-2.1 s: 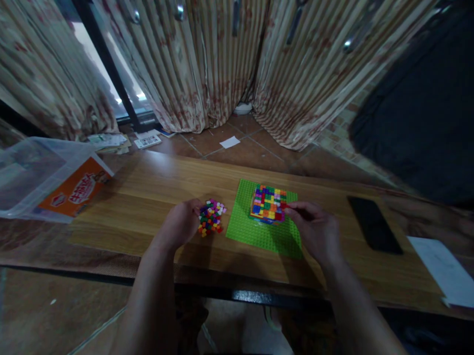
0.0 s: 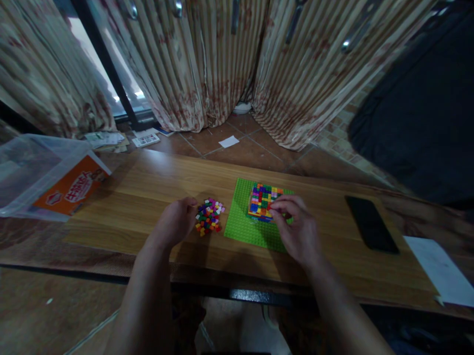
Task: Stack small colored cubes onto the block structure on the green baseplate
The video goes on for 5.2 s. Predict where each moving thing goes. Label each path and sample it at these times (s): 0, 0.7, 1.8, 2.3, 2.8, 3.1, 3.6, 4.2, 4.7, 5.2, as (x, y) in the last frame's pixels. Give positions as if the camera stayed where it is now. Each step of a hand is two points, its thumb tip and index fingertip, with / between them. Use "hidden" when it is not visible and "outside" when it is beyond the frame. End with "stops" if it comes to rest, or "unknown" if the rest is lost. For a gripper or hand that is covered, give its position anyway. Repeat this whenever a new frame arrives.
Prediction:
small red cube: hidden hidden (219, 230) (220, 227) (256, 217) (270, 210) (265, 208) (267, 209) (267, 210) hidden
right hand: (273, 209)/(269, 210) (265, 208)/(261, 212) (223, 234)/(222, 232) (221, 228)/(219, 229) (260, 221)/(255, 218) (271, 212)/(269, 211) (266, 210)/(264, 207) (269, 210)/(265, 213) (270, 211)/(264, 216) (237, 233)/(232, 236)

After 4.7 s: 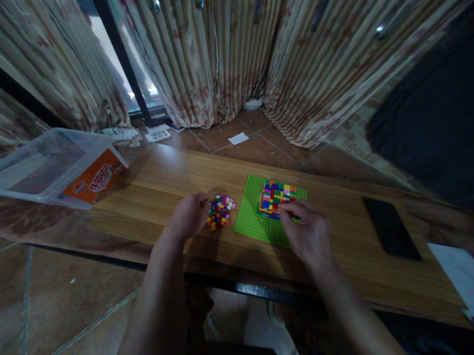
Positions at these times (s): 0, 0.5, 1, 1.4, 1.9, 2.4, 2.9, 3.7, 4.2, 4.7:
small yellow-orange cube: hidden hidden hidden hidden (226, 227) (229, 222) (286, 209) (279, 207) (271, 207) (271, 208)
left hand: (209, 205)/(210, 213) (205, 205)/(211, 211) (206, 207)/(215, 211) (207, 207)/(217, 212) (209, 211)/(221, 211) (206, 207)/(214, 206) (207, 199)/(211, 196) (267, 207)/(275, 195) (269, 207)/(275, 203) (267, 208)/(275, 203)
right hand: (282, 208)/(276, 213) (248, 229)/(243, 231) (222, 231)/(216, 226) (222, 230)/(218, 232) (226, 230)/(224, 232) (231, 224)/(227, 227) (291, 207)/(288, 207) (284, 209)/(278, 208) (276, 208)/(272, 209) (276, 210)/(273, 212)

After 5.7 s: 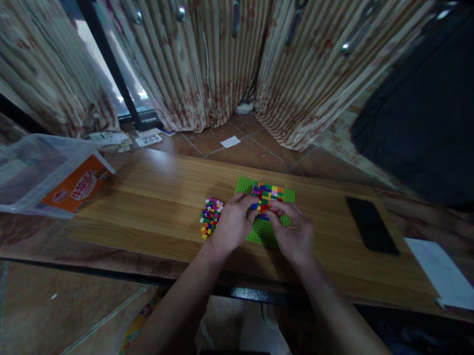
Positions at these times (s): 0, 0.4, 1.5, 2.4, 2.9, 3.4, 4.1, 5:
small red cube: hidden hidden hidden hidden hidden hidden (220, 220) (264, 209)
left hand: (256, 210)/(262, 204) (258, 210)/(259, 204) (216, 207)/(222, 207) (206, 208)/(214, 208) (202, 203)/(212, 202) (184, 203)/(190, 197) (196, 215)/(206, 218) (196, 212)/(206, 214)
right hand: (270, 211)/(267, 206) (278, 208)/(275, 205) (270, 212)/(267, 211) (267, 214)/(262, 214) (262, 216)/(257, 216) (226, 219)/(219, 219) (220, 220)/(217, 222) (267, 211)/(265, 205)

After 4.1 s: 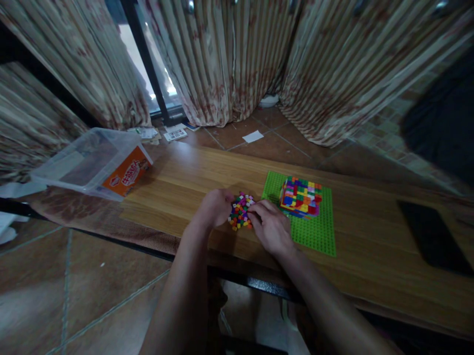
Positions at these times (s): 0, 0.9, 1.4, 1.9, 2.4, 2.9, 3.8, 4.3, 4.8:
small red cube: (248, 213) (301, 204) stops
small orange cube: hidden hidden hidden hidden hidden (249, 225) (248, 223) (261, 221) (270, 218)
right hand: (249, 213)/(245, 215) (306, 207)/(304, 201) (304, 207)/(298, 206) (304, 206)/(298, 210) (302, 205)/(297, 210) (327, 198)/(325, 198) (249, 227)/(249, 223) (262, 223)/(256, 224) (273, 221)/(264, 221)

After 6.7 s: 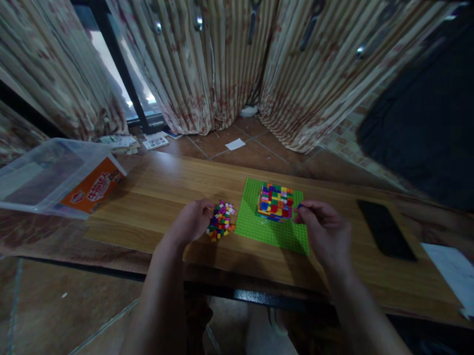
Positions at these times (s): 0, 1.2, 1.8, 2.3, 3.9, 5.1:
small orange cube: (298, 208) (280, 208) (282, 210) (280, 209) hidden hidden
right hand: (298, 208)/(299, 207) (281, 209)/(279, 208) (285, 210)/(281, 212) (283, 208)/(279, 211) (284, 215)/(279, 210) (275, 218)/(268, 216)

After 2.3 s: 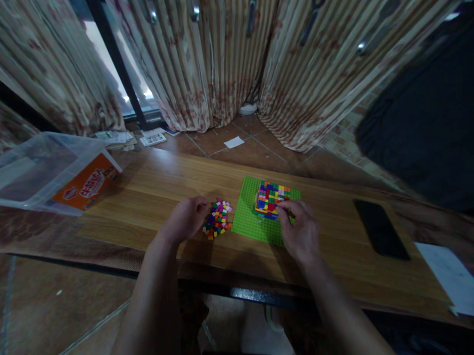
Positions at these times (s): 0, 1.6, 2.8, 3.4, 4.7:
small dark blue cube: hidden hidden (214, 216) (243, 216) (290, 205)
right hand: (280, 207)/(276, 209) (281, 213)/(276, 209) (272, 216)/(265, 214) (256, 226)/(249, 220) (294, 206)/(290, 202)

